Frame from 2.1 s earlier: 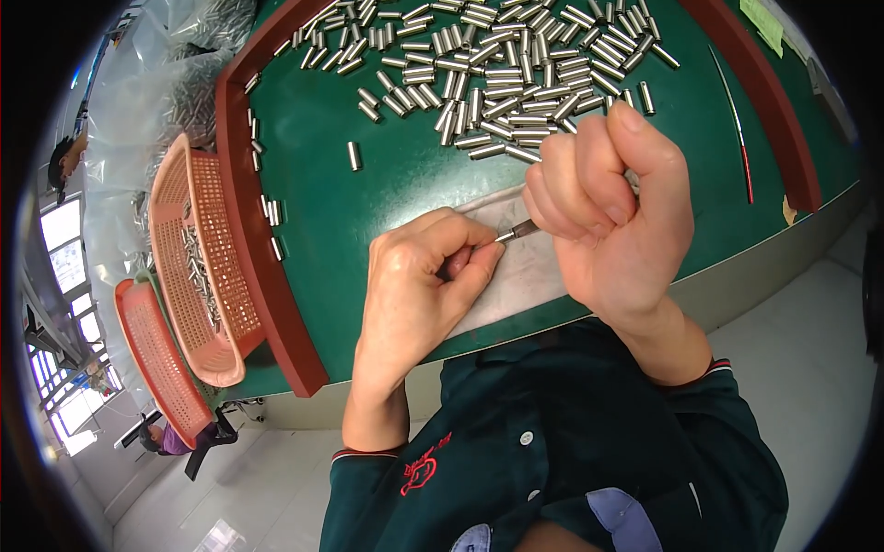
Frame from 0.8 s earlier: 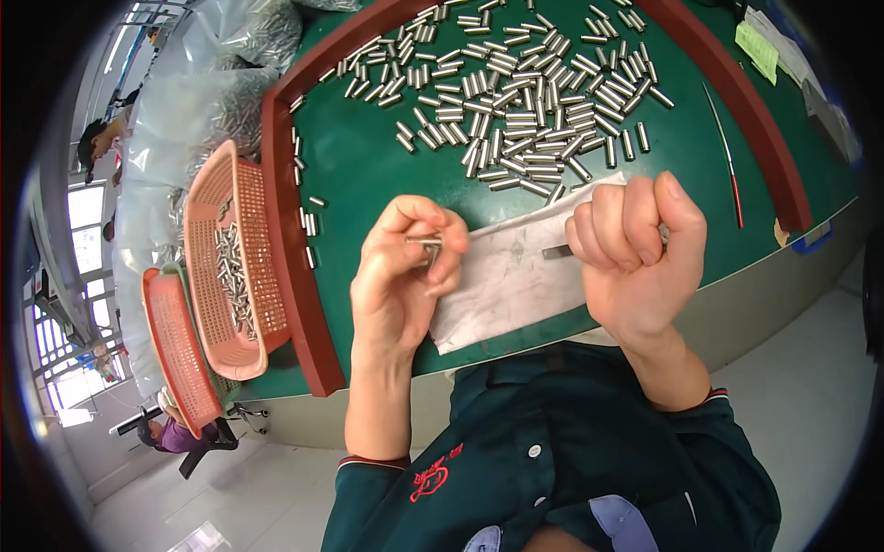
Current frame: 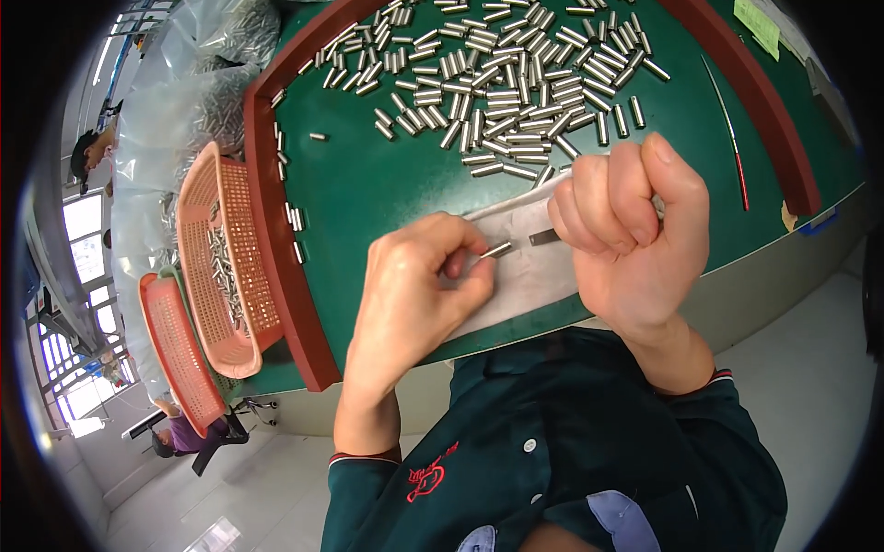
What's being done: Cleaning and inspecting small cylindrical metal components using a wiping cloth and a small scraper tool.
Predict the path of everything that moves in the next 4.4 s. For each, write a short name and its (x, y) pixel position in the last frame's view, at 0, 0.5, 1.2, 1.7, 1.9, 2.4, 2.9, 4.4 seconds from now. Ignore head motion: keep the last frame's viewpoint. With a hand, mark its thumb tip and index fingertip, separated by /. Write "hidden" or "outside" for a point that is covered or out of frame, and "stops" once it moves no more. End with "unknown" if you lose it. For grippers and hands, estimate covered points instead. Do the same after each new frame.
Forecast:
flat metal scraper tool: (543, 237) (532, 239) (517, 241) (515, 244) (514, 245) (559, 248) (563, 238) (531, 235)
small steel cylinder: (486, 170) (486, 170) (486, 170) (486, 170) (486, 170) (486, 170) (493, 170) (514, 246)
left hand: (473, 260)/(464, 251) (499, 263)/(486, 261) (501, 267)/(491, 265) (502, 266)/(488, 271) (502, 260)/(489, 265) (418, 195)/(441, 220) (479, 180)/(469, 175) (503, 255)/(493, 255)

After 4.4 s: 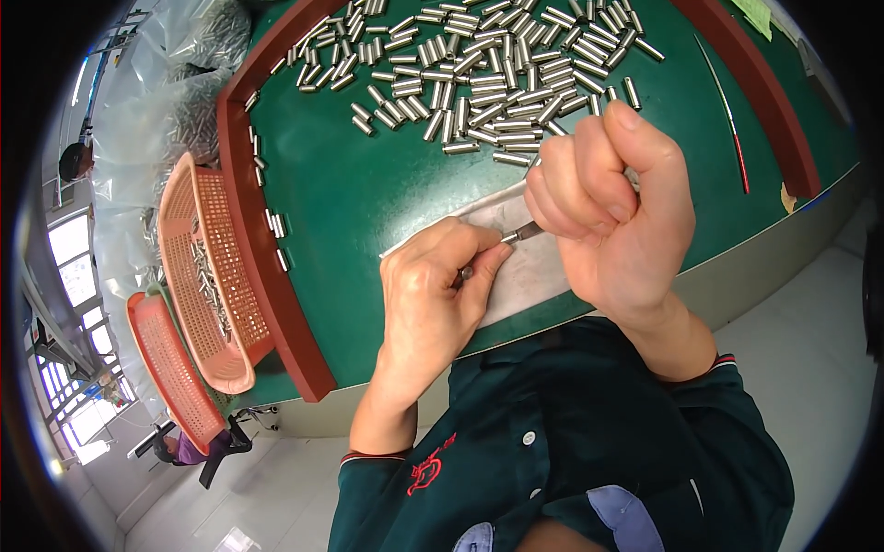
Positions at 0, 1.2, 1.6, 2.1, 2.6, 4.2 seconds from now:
flat metal scraper tool: (529, 230) hidden (555, 232) (558, 229) (562, 226) (525, 223)
small steel cylinder: (511, 159) (511, 159) (511, 159) (511, 159) (521, 161) (517, 235)
left hand: (497, 249)/(486, 250) (500, 260)/(489, 263) (487, 252)/(476, 252) (191, 299)/(175, 293) (490, 179)/(503, 167) (498, 248)/(492, 242)
right hand: (611, 107)/(628, 208) (550, 167)/(571, 262) (659, 131)/(655, 227) (646, 139)/(650, 227) (657, 138)/(656, 224) (617, 127)/(606, 233)

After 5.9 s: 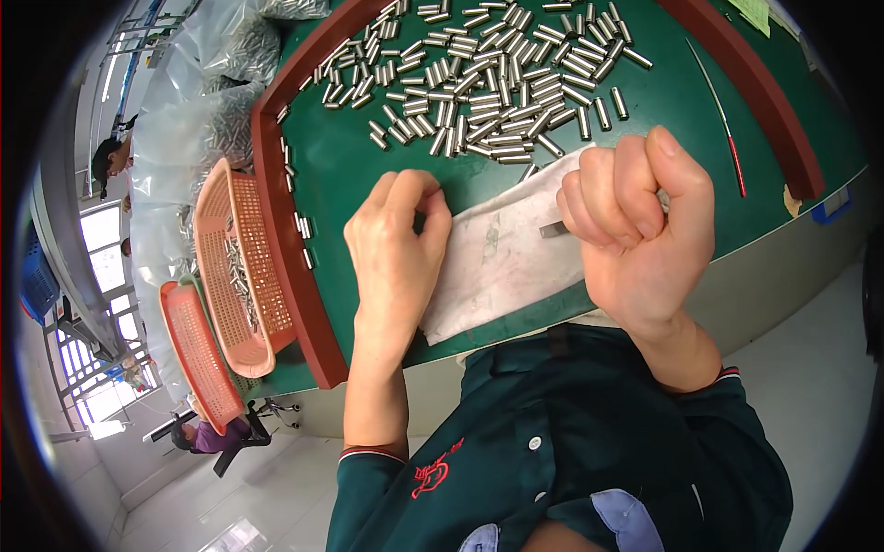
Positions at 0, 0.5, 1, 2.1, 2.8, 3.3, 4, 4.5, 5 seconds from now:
flat metal scraper tool: (552, 230) (529, 234) (533, 231) (498, 230) (477, 226) (491, 229) (564, 243) (533, 237) (507, 235)
small steel cylinder: hidden (422, 175) (450, 209) (503, 240) (503, 242) (502, 242) hidden hidden hidden
small steel cylinder: hidden hidden hidden hidden hidden hidden (533, 181) (503, 242) (507, 244)
left hand: (433, 197)/(427, 197) (425, 200)/(403, 188) (449, 221)/(445, 204) (491, 255)/(484, 246) (494, 254)/(485, 251) (494, 253)/(484, 247) (520, 194)/(506, 193) (491, 254)/(480, 251) (494, 256)/(486, 253)
right hand: (650, 133)/(652, 225) (628, 130)/(633, 224) (637, 127)/(644, 219) (582, 122)/(588, 213) (556, 134)/(564, 235) (575, 147)/(574, 242) (641, 166)/(641, 245) (620, 129)/(624, 227) (572, 124)/(592, 213)

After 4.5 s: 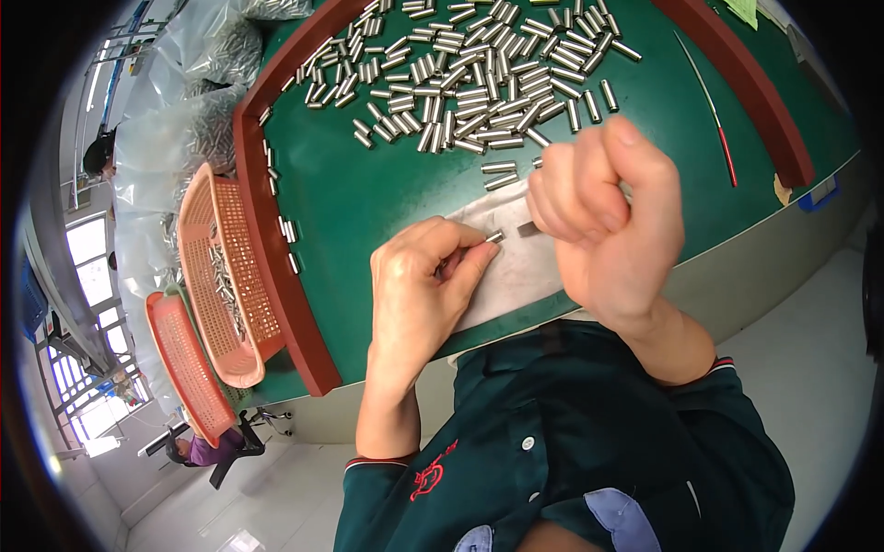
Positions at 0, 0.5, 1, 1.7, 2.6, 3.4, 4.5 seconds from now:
flat metal scraper tool: (528, 229) (501, 228) (493, 225) hidden (579, 226) hidden (522, 222)
small steel cylinder: (493, 237) (497, 239) (499, 240) (495, 242) (406, 249) hidden hidden
small steel cylinder: (501, 181) (501, 181) (501, 181) (501, 181) (501, 181) (513, 232) (513, 233)
left hand: (481, 250)/(470, 247) (485, 252)/(476, 249) (487, 254)/(476, 254) (486, 250)/(474, 256) (382, 204)/(411, 206) (492, 246)/(493, 238) (498, 248)/(487, 247)
right hand: (614, 118)/(620, 217) (566, 114)/(587, 203) (562, 106)/(582, 202) (503, 149)/(534, 242) (681, 126)/(674, 207) unknown

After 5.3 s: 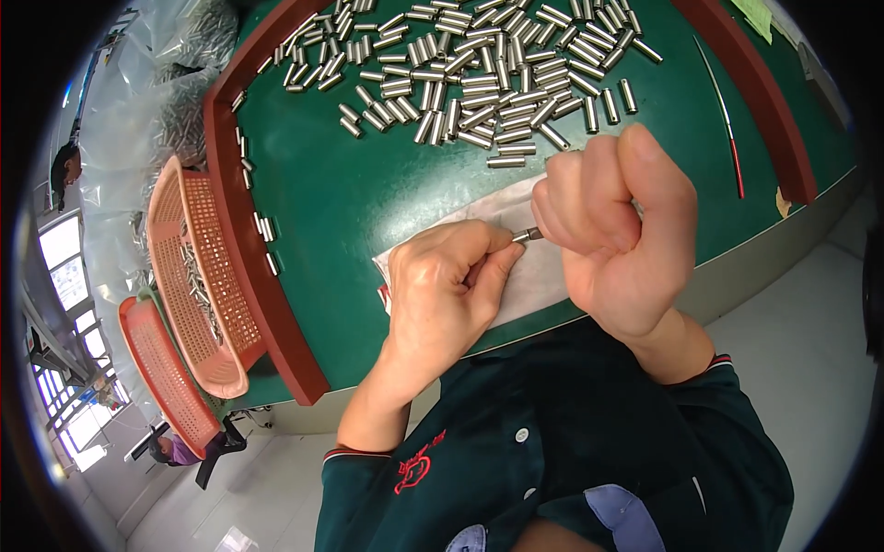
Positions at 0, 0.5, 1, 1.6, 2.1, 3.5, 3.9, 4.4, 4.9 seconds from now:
flat metal scraper tool: (536, 233) (574, 233) (606, 233) (614, 227) (609, 225) (534, 230) (528, 225) hidden hidden
small steel cylinder: (521, 237) (516, 238) (442, 263) hidden hidden hidden hidden hidden hidden
small steel cylinder: (561, 159) (561, 159) (561, 159) (568, 149) (527, 238) (513, 231) (517, 230) (514, 235) (493, 233)
left hand: (501, 250)/(495, 252) (503, 251)/(493, 257) (418, 244)/(434, 228) (542, 156)/(540, 147) (486, 248)/(498, 232) (497, 244)/(490, 246) (499, 244)/(492, 243) (505, 247)/(496, 250) (502, 236)/(489, 232)
right hand: (632, 125)/(625, 235) (577, 152)/(582, 255) (734, 159)/(712, 245) (711, 153)/(692, 233) (711, 148)/(696, 228) (632, 116)/(636, 207) (631, 120)/(623, 212) (570, 153)/(574, 261) (663, 132)/(656, 218)

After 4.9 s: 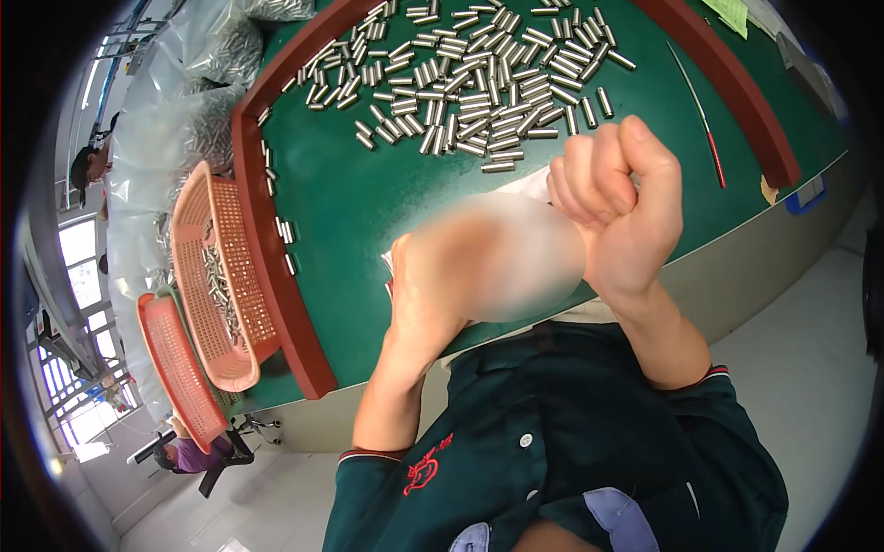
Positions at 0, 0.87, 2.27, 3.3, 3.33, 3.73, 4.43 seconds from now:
flat metal scraper tool: hidden (551, 208) (547, 212) (512, 225) (512, 224) (504, 222) (515, 216)
small steel cylinder: (484, 225) (445, 221) hidden hidden hidden hidden hidden
small steel cylinder: (497, 167) (497, 167) (502, 237) stops
left hand: (499, 237)/(487, 233) (424, 204)/(435, 197) (501, 248)/(477, 249) (500, 255)/(491, 245) stops
right hand: (622, 125)/(626, 203) (635, 126)/(632, 205) (641, 115)/(640, 197) (590, 111)/(602, 200) (592, 112)/(602, 201) (577, 119)/(590, 213) (611, 137)/(608, 227)

